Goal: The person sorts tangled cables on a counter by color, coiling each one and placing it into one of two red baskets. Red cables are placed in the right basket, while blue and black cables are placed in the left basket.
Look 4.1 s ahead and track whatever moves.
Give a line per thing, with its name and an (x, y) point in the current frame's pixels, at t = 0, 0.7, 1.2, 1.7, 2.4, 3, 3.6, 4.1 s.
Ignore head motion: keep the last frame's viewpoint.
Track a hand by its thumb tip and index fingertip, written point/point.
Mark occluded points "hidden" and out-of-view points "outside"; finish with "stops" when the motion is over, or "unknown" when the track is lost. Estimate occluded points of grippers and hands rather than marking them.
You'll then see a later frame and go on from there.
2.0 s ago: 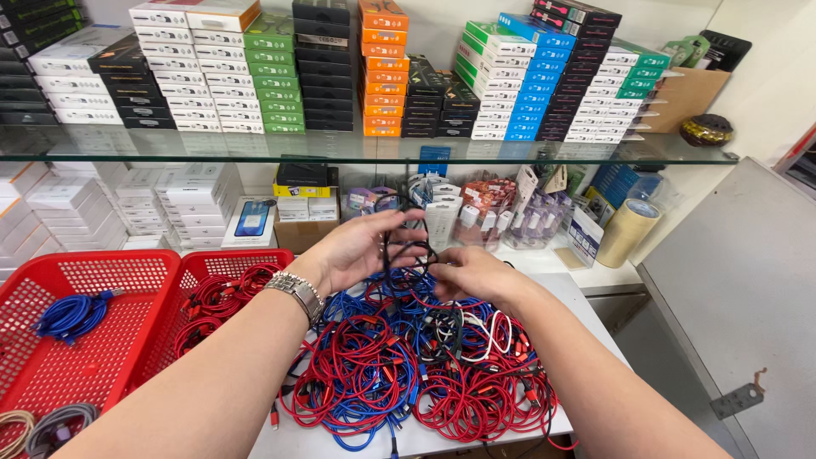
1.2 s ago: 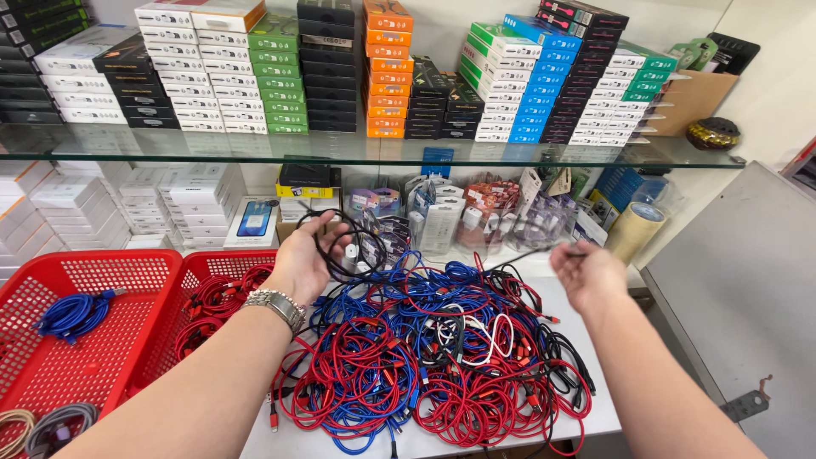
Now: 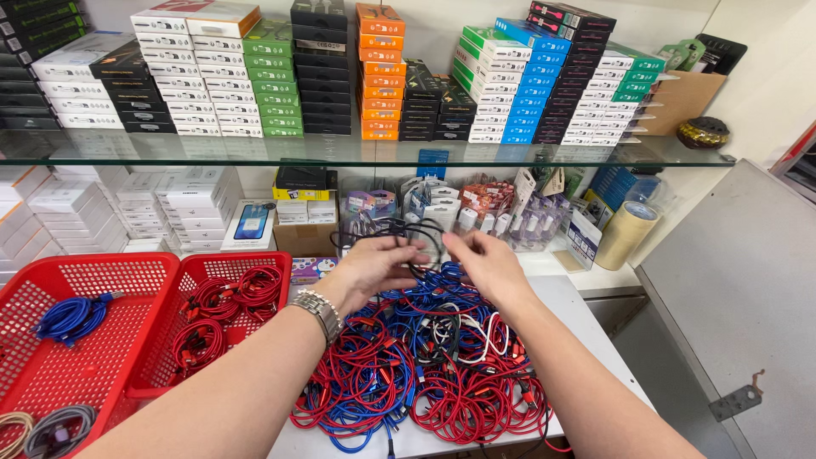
black USB cable: (395, 236) (337, 248) (381, 243) (355, 260) (367, 270) (416, 209) (385, 193) (365, 267)
left hand: (409, 249)/(422, 249) (293, 236)/(303, 236) (349, 239)/(358, 238) (302, 246)/(315, 249) (314, 227)/(333, 234) (397, 243)/(396, 216) (346, 186)/(367, 192) (352, 261)/(357, 272)
right hand: (448, 241)/(455, 262) (554, 256)/(569, 257) (377, 269)/(368, 279) (553, 234)/(561, 242) (531, 271)/(521, 258) (441, 204)/(422, 201) (451, 204)/(459, 209) (384, 258)/(385, 258)

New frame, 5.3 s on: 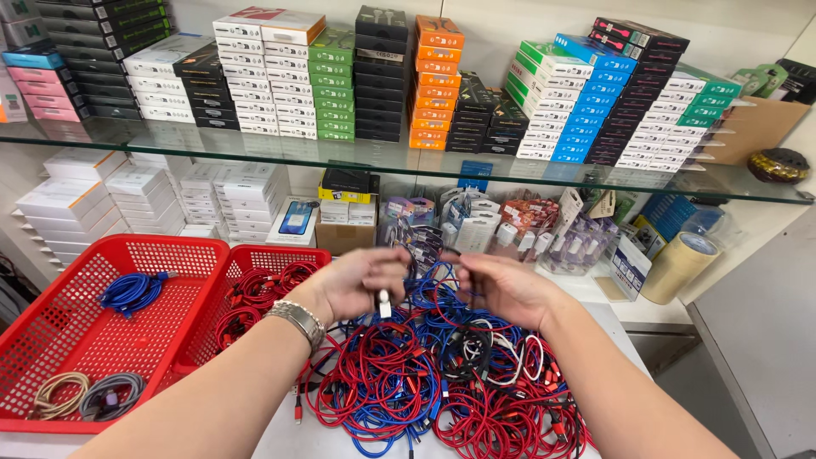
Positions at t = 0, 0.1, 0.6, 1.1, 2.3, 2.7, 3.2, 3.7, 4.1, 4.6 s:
black USB cable: (418, 259) (419, 239) (433, 271) (432, 275) (364, 246) (408, 259) (421, 247) (429, 255) (370, 272) (426, 262)
left hand: (399, 248)/(400, 260) (386, 219)/(388, 228) (455, 300)/(427, 312) (428, 267)/(428, 289) (345, 238)/(349, 248) (405, 252)/(419, 269) (396, 226)/(411, 231) (421, 281)/(423, 291) (336, 265)/(345, 265) (401, 274)/(403, 295)
right hand: (464, 259)/(446, 257) (458, 266)/(438, 270) (451, 243)/(433, 247) (548, 257)/(534, 257) (506, 255)/(515, 268) (448, 263)/(437, 260) (422, 290)/(419, 292) (468, 233)/(467, 250) (552, 246)/(564, 233) (531, 228)/(518, 228)

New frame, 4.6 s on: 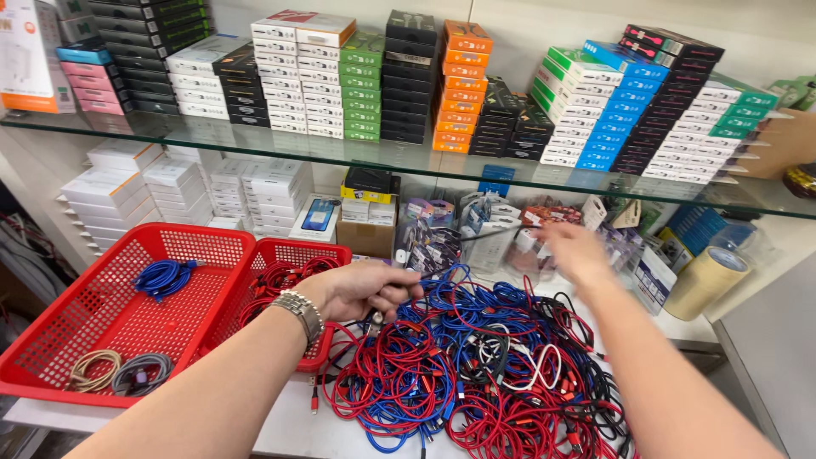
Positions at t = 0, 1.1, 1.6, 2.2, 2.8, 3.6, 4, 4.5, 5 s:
black USB cable: (440, 261) (392, 246) (426, 273) (402, 262) (457, 229) (457, 258) (430, 257) (416, 239) (332, 256)
left hand: (416, 272)/(416, 293) (372, 190)/(401, 181) (428, 251)/(448, 290) (402, 239)/(420, 250) (440, 202)/(448, 210) (452, 245)/(448, 272) (426, 248)/(427, 262) (403, 223)/(409, 236) (300, 252)/(308, 253)
right hand: (546, 231)/(533, 232) (382, 340)/(382, 348) (470, 236)/(464, 239) (407, 321)/(397, 331) (480, 297)/(469, 294) (450, 265)/(450, 286) (443, 304)/(439, 303) (415, 343)/(414, 336) (677, 271)/(660, 262)

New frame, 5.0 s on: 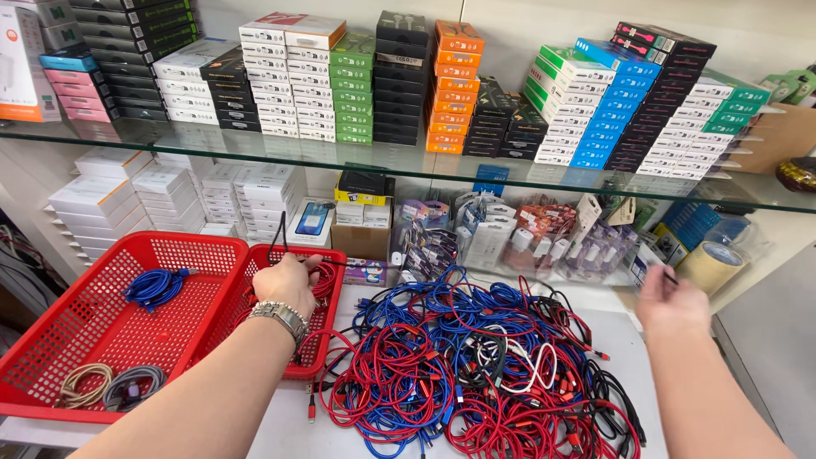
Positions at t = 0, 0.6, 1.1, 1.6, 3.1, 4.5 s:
black USB cable: (331, 261) (373, 253) (358, 255) (402, 265) (408, 251) (423, 236)
left hand: (299, 257)/(307, 259) (343, 230)/(354, 233) (316, 232)/(325, 233) (308, 255)/(316, 256) (384, 221)/(393, 220) (400, 204)/(403, 212)
right hand: (681, 275)/(663, 266) (446, 344)/(448, 349) (434, 313)/(427, 323) (622, 272)/(611, 265) (448, 291)/(436, 304) (498, 283)/(479, 288)

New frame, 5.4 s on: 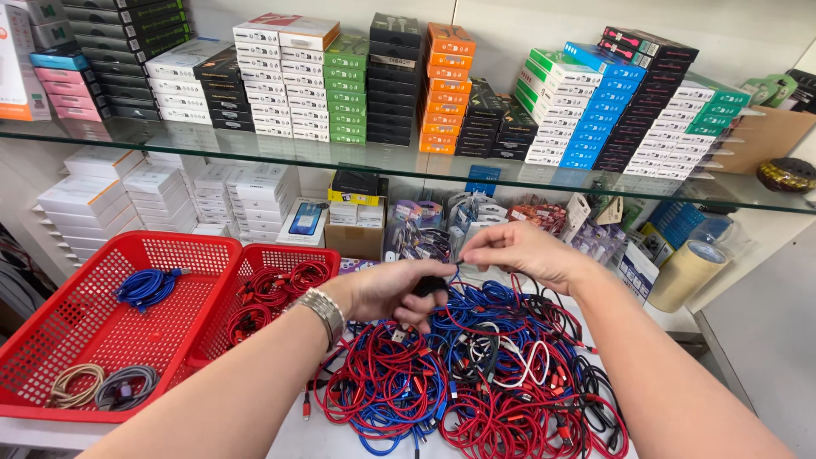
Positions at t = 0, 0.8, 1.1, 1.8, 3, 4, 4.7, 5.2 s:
black USB cable: (431, 283) (441, 283) (440, 277) (467, 231) (385, 234) (416, 282) (435, 249) (438, 291)
left hand: (444, 271)/(435, 301) (441, 279)/(425, 289) (441, 257)/(431, 270) (447, 237)/(455, 250) (360, 210)/(368, 219) (427, 293)/(418, 309) (419, 209)/(426, 214) (439, 287)/(427, 314)
right hand: (470, 260)/(463, 260) (454, 297)/(448, 304) (483, 277)/(480, 290) (506, 276)/(494, 300) (573, 287)/(570, 290) (488, 274)/(484, 278) (457, 292)/(434, 308) (515, 240)/(491, 272)

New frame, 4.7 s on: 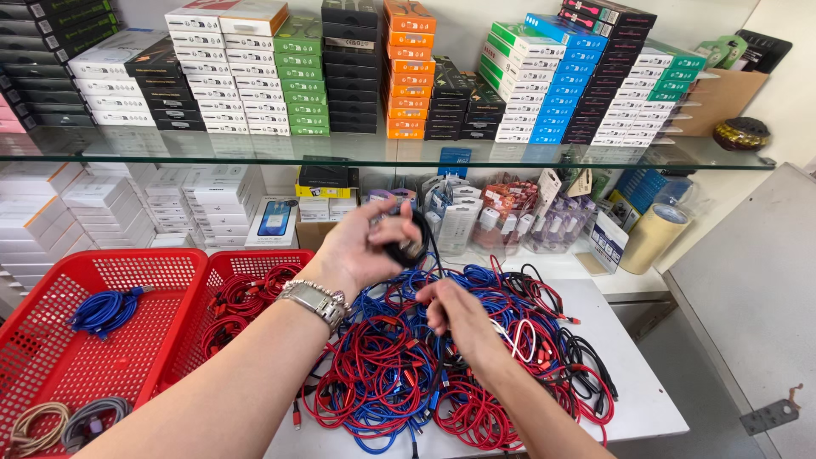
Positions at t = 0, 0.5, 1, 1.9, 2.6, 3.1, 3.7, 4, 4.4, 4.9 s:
black USB cable: (414, 240) (422, 282) (437, 227) (444, 230) (412, 291) (423, 285) (448, 270) (428, 273) (445, 275) (448, 279)
left hand: (395, 199)/(402, 205) (422, 278)/(413, 306) (421, 185)/(425, 205) (423, 189)/(425, 217) (424, 249)/(415, 289) (440, 252)/(439, 261) (442, 257)/(452, 265) (428, 259)/(428, 274) (434, 251)/(444, 267) (439, 258)/(448, 273)
right hand: (441, 281)/(420, 299) (495, 224)/(474, 258) (477, 257)/(474, 279) (496, 245)/(491, 254) (446, 268)/(436, 267) (447, 269)/(445, 285) (470, 261)/(468, 281) (483, 261)/(477, 262) (501, 272)/(502, 263) (474, 273)/(453, 272)

